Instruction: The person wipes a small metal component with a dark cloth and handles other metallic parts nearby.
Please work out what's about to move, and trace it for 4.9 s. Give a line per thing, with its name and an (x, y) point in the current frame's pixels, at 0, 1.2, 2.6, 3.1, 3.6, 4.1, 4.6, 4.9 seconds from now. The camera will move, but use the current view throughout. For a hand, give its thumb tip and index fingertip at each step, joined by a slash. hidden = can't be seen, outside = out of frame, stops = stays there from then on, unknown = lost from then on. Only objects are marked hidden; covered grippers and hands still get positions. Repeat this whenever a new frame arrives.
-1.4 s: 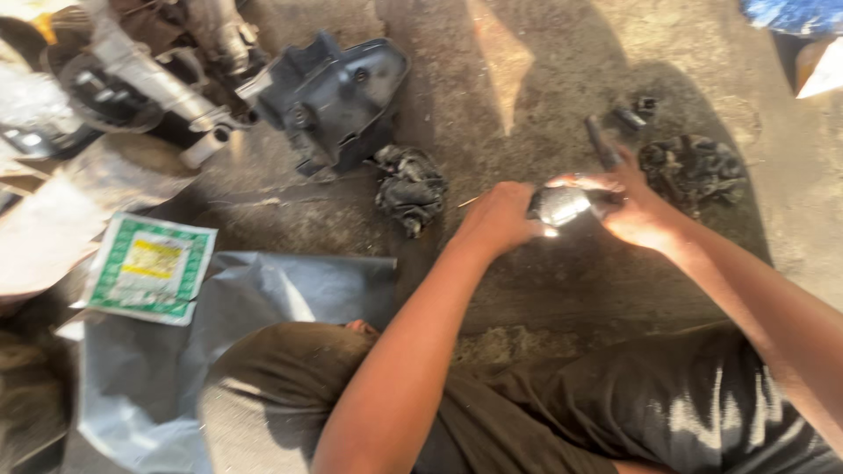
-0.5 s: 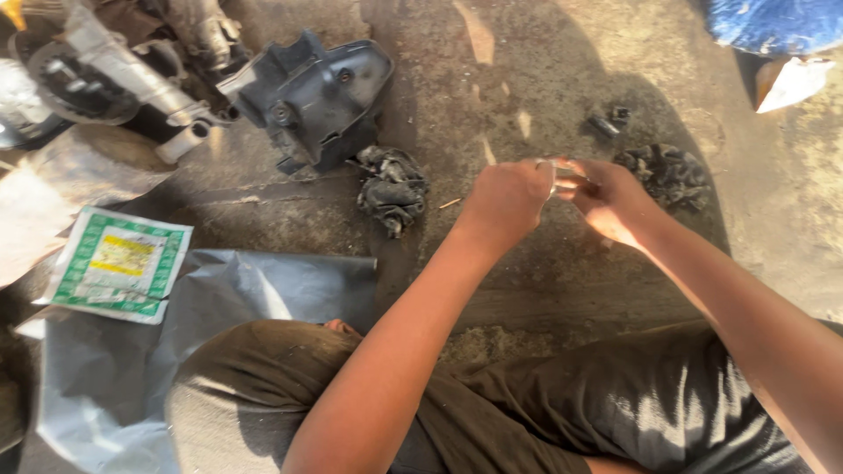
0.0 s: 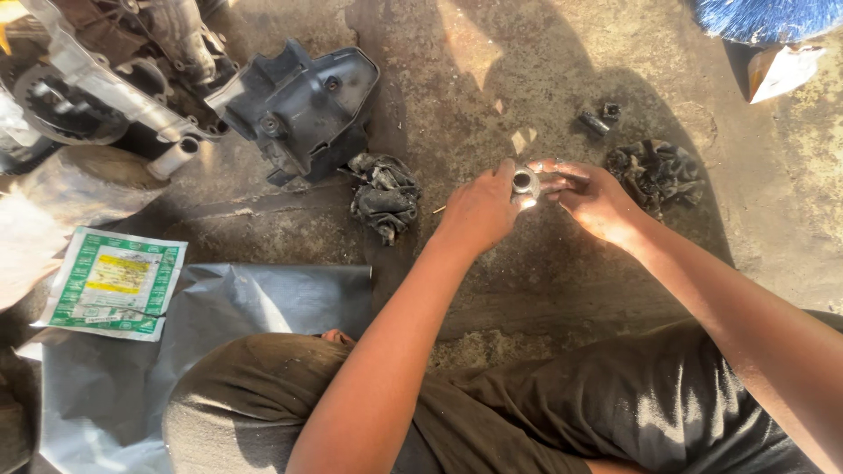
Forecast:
left hand: (521, 201)/(507, 167) (528, 193)/(526, 156) (530, 185)/(534, 139) (542, 175)/(524, 131) (546, 174)/(524, 161) (543, 170)/(523, 158) (546, 183)/(521, 138) (522, 187)/(525, 158)
right hand: (559, 203)/(536, 171) (559, 222)/(549, 169) (572, 231)/(546, 190) (568, 192)/(549, 159) (559, 227)/(555, 171) (554, 241)/(554, 179) (575, 212)/(549, 169) (571, 211)/(546, 171)

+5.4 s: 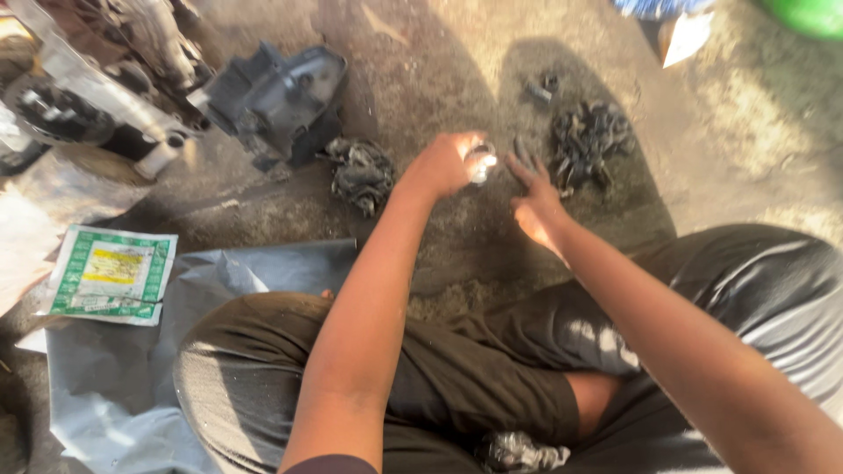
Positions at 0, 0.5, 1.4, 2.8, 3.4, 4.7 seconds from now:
small cylindrical metal component: (481, 161) (482, 153) (499, 143) (473, 157) stops
left hand: (494, 159)/(485, 134) (496, 145)/(480, 130) (504, 145)/(482, 132) (467, 163)/(468, 137) (480, 157)/(464, 133) (470, 159)/(472, 131)
right hand: (514, 209)/(507, 161) (514, 190)/(509, 145) (535, 169)/(513, 136) (514, 171)/(497, 143) (508, 199)/(496, 158) (511, 172)/(494, 152)

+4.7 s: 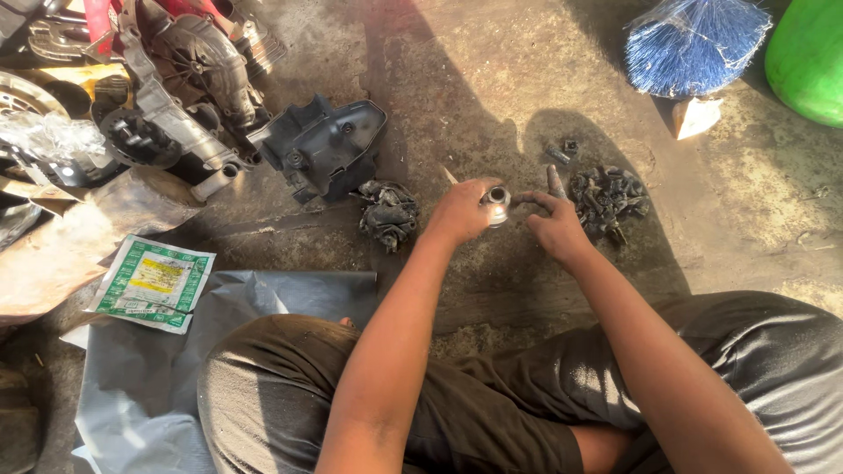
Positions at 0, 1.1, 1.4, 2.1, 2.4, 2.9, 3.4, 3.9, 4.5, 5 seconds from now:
left hand: (496, 207)/(500, 182) (513, 203)/(498, 178) (512, 202)/(501, 186) (501, 219)/(506, 178) (500, 217)/(500, 180) (503, 214)/(496, 176) (504, 207)/(494, 184) (498, 220)/(502, 165) (491, 213)/(498, 175) (500, 210)/(497, 173)

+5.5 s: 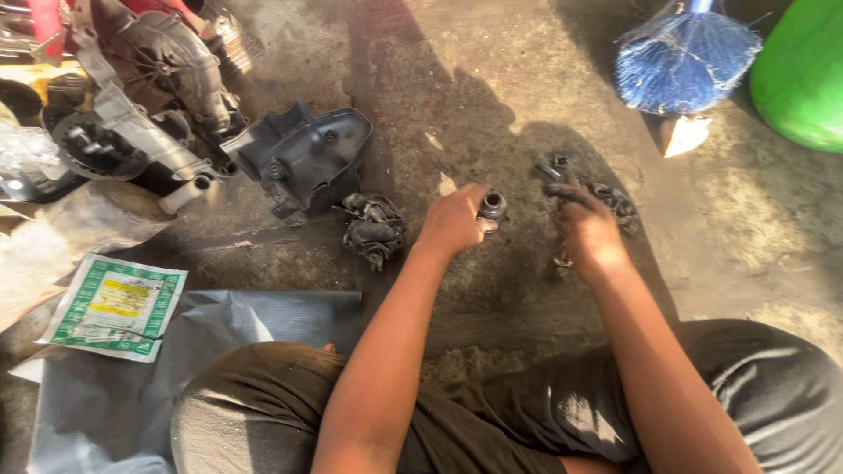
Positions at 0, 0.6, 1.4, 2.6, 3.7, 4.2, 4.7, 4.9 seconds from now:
right hand: (566, 210)/(551, 190) (566, 192)/(567, 177) (552, 194)/(547, 179) (552, 201)/(567, 200) (563, 207)/(570, 199) (554, 204)/(529, 182) (544, 213)/(514, 193) (536, 217)/(510, 190)

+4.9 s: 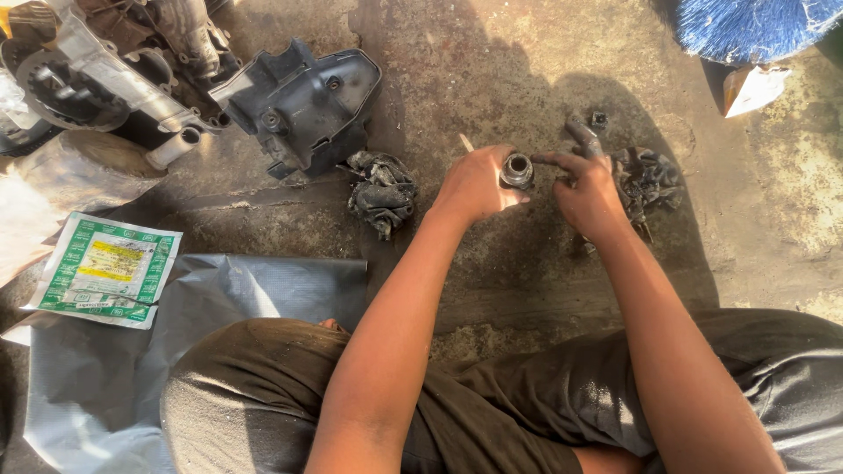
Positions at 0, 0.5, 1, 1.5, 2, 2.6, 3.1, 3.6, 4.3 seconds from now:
left hand: (528, 203)/(510, 148) (526, 203)/(509, 148) (528, 201)/(511, 153) (527, 211)/(526, 123) (522, 203)/(518, 151) (514, 202)/(512, 156) (533, 191)/(511, 161) (524, 198)/(518, 143) (536, 205)/(524, 159)
right hand: (561, 188)/(534, 157) (552, 193)/(536, 160) (540, 213)/(535, 165) (559, 202)/(541, 167) (549, 217)/(541, 166) (556, 202)/(537, 169) (555, 207)/(546, 168) (556, 192)/(545, 168) (563, 203)/(551, 169)

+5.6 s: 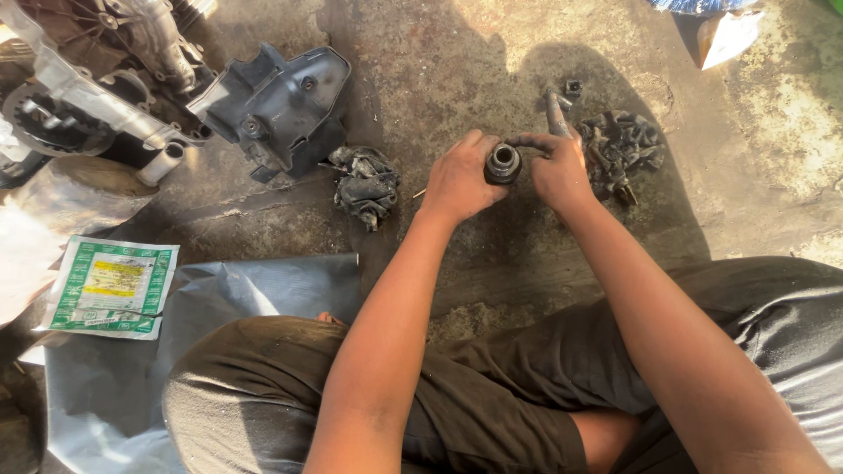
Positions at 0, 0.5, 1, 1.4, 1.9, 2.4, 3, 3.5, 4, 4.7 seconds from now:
left hand: (503, 191)/(498, 142) (506, 187)/(495, 143) (511, 188)/(490, 150) (514, 186)/(491, 153) (508, 192)/(490, 155) (505, 191)/(491, 149) (506, 191)/(490, 157) (469, 148)/(484, 148) (470, 152)/(482, 157) (511, 191)/(490, 155)
right hand: (542, 168)/(516, 144) (542, 180)/(519, 146) (536, 193)/(520, 151) (567, 190)/(544, 167) (551, 138)/(551, 128) (554, 143)/(560, 137) (546, 147)/(564, 138) (549, 142)/(566, 132) (557, 142)/(569, 130) (547, 135)/(558, 134)

